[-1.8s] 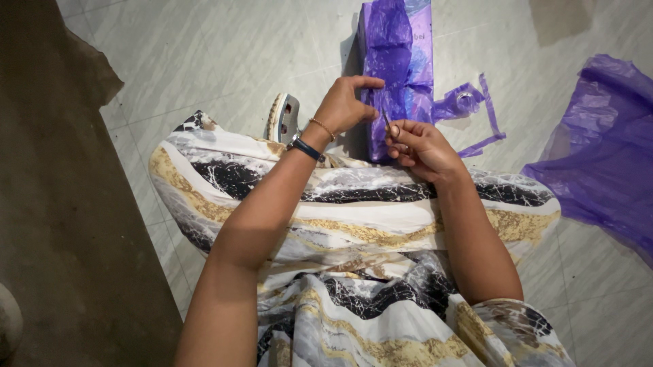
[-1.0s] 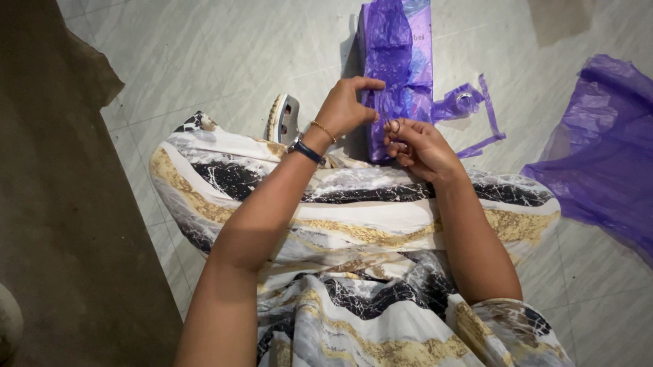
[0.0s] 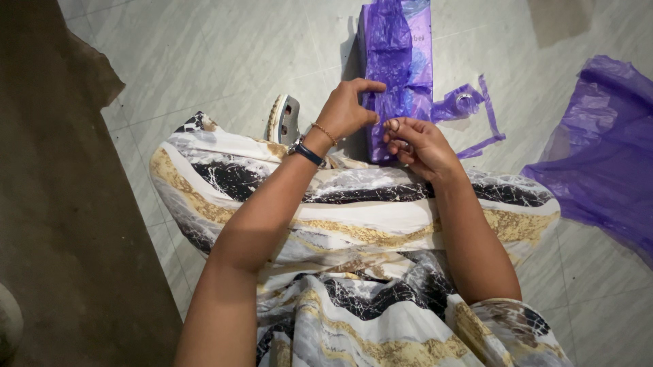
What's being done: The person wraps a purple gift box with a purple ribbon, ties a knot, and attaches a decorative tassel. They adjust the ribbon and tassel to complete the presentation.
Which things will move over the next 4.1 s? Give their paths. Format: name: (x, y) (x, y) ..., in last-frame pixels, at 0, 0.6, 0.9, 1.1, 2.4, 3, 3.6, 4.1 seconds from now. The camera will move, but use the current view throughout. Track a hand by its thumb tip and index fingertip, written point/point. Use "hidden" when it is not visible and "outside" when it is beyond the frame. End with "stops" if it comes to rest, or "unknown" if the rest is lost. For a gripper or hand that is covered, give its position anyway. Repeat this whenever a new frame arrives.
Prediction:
small metal scissors: (390, 124) (390, 124) (389, 124) (391, 123) (406, 115) (394, 121) stops
left hand: (376, 119)/(382, 89) (377, 122)/(382, 86) (378, 122)/(382, 86) (377, 122)/(384, 87) (374, 102)/(380, 83) (376, 105)/(379, 84) stops
right hand: (394, 123)/(388, 127) (394, 122)/(384, 125) (392, 123)/(384, 126) (394, 121)/(385, 126) (412, 119)/(401, 114) (399, 119)/(392, 125) stops

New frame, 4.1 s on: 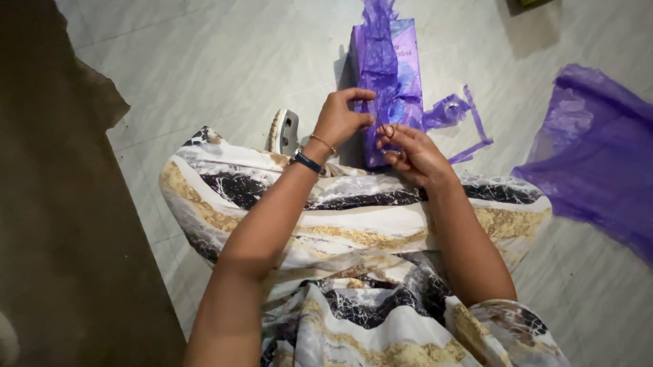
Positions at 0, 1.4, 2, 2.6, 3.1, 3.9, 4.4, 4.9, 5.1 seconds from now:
left hand: (371, 117)/(373, 98) (368, 124)/(372, 95) (369, 126)/(372, 91) (372, 128)/(375, 93) (372, 129)/(372, 90) (372, 136)/(374, 91) (373, 139)/(377, 94) (376, 113)/(374, 92) (370, 117)/(371, 93)

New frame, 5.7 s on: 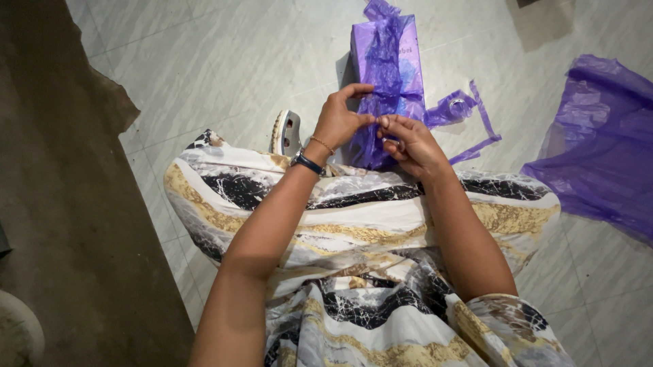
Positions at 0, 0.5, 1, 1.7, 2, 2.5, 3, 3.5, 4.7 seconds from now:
small metal scissors: (384, 125) (383, 128) (394, 130) (395, 131) (396, 132) (396, 130) (400, 130) (385, 141) (384, 138)
wide purple plastic ribbon: (383, 85) (381, 85) (375, 84) (373, 84) stops
left hand: (372, 117)/(372, 89) (370, 114)/(368, 86) (366, 121)/(358, 77) (357, 129)/(359, 82) (353, 126)/(368, 125) (369, 138)/(361, 138) (364, 135)/(362, 137) (367, 122)/(360, 125) (371, 122)/(366, 126)
right hand: (386, 118)/(382, 123) (385, 123)/(380, 124) (394, 120)/(386, 118) (393, 120)/(382, 113) (394, 119)/(384, 111) (395, 119)/(385, 109) (397, 121)/(388, 110) (391, 138)/(387, 141) (389, 135)/(386, 141)

